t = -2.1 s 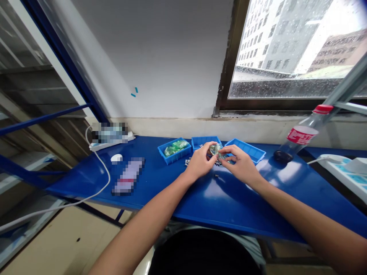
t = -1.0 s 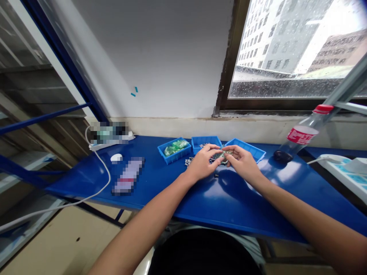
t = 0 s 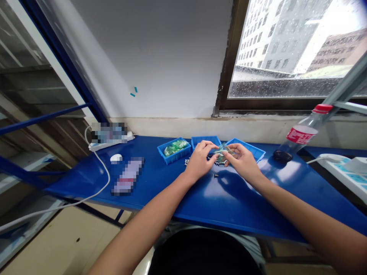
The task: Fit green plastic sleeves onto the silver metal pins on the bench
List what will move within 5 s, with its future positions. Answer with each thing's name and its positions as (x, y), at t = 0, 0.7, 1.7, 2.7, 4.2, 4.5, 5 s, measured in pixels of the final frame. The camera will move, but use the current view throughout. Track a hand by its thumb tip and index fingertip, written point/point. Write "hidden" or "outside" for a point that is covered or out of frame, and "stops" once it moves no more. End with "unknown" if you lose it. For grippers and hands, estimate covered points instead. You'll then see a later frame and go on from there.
small green circuit board: (220, 153) (220, 153) (188, 140) hidden hidden hidden hidden
small silver metal connector: (216, 176) (216, 176) (216, 176) hidden (218, 157) stops
left hand: (219, 156)/(220, 150) (217, 156)/(218, 145) (184, 142)/(187, 138) (189, 144)/(186, 145) (215, 160)/(221, 153) (217, 159)/(221, 150) (219, 158)/(222, 156)
right hand: (223, 152)/(226, 150) (223, 152)/(226, 154) (221, 155)/(221, 151) (215, 173)/(210, 175) (218, 159)/(220, 159) (219, 160)/(220, 157) (221, 158)/(219, 156)

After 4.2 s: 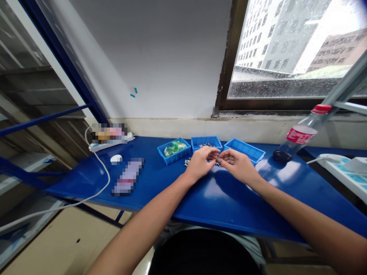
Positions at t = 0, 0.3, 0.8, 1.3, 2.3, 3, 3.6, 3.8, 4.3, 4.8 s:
small silver metal connector: (218, 157) (219, 157) (218, 156) (218, 158) (217, 157) (217, 156) (225, 152) hidden hidden hidden
left hand: (215, 161)/(221, 153) (217, 159)/(221, 151) (219, 158)/(221, 156) (215, 161)/(221, 154) (215, 161)/(219, 159) (218, 159)/(220, 158) (220, 163)/(221, 158) (224, 173)/(226, 164) (212, 164)/(216, 163) (209, 161)/(214, 159)
right hand: (217, 159)/(219, 159) (218, 161)/(219, 157) (220, 158)/(219, 156) (217, 160)/(221, 158) (217, 160)/(220, 159) (219, 158)/(219, 157) (225, 153)/(227, 151) (236, 148)/(234, 147) (233, 150)/(232, 147) (221, 160)/(217, 158)

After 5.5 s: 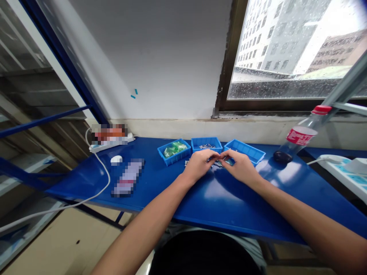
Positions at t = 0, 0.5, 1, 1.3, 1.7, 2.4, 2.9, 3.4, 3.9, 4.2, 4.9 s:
left hand: (218, 159)/(221, 158) (217, 158)/(220, 152) (216, 158)/(220, 155) (216, 160)/(218, 146) (218, 163)/(222, 148) (220, 156)/(221, 157) (213, 148)/(216, 147) (214, 152)/(217, 146) (217, 159)/(218, 145) (217, 156)/(217, 144) (218, 156)/(218, 148)

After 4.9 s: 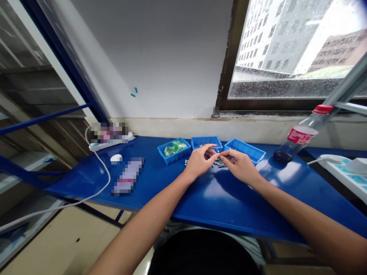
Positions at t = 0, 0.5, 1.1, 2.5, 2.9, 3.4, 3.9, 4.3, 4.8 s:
thin silver metal pin: (219, 156) (220, 156) (217, 157) (229, 142) hidden hidden hidden hidden hidden
left hand: (218, 155)/(218, 147) (221, 156)/(223, 155) (220, 153)/(213, 155) (215, 166)/(219, 165) (211, 163)/(218, 163) (212, 153)/(218, 152) (219, 156)/(220, 151) (223, 158)/(223, 157) (219, 162)/(221, 147)
right hand: (220, 157)/(219, 158) (219, 157)/(220, 159) (217, 160)/(217, 159) (228, 147)/(227, 149) (219, 149)/(219, 156) (218, 157)/(219, 155) (218, 161)/(221, 155) (222, 159)/(221, 158) (218, 158)/(219, 160)

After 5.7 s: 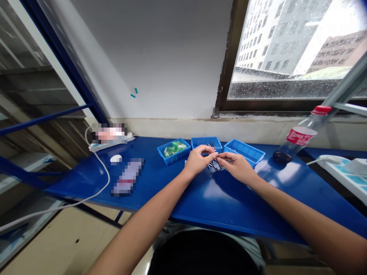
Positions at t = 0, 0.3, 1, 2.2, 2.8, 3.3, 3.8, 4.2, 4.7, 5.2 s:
left hand: (217, 154)/(215, 154) (219, 156)/(213, 157) (217, 160)/(220, 159) (211, 163)/(213, 162) (213, 157)/(216, 151) (215, 156)/(216, 150) (221, 158)/(222, 156) (213, 155)/(217, 153) (219, 157)/(219, 152) (216, 162)/(217, 143)
right hand: (216, 159)/(215, 160) (216, 160)/(215, 161) (222, 152)/(220, 156) (217, 157)/(220, 163) stops

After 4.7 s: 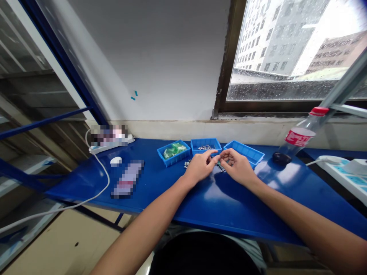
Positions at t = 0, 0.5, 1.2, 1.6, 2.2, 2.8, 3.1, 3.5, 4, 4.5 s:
left hand: (219, 158)/(219, 153) (216, 163)/(217, 144) (218, 157)/(217, 150) (217, 156)/(212, 156) (216, 156)/(218, 159) (212, 166)/(215, 165) (212, 165)/(214, 165) (208, 162)/(215, 161) (215, 158)/(218, 154) (218, 157)/(216, 148)
right hand: (221, 160)/(221, 158) (218, 161)/(217, 161) (217, 160)/(216, 161) (216, 161)/(215, 161) (219, 156)/(219, 159) (216, 151)/(219, 158) (216, 159)/(218, 164) (217, 160)/(218, 164) (220, 161)/(218, 161) (220, 162)/(218, 155)

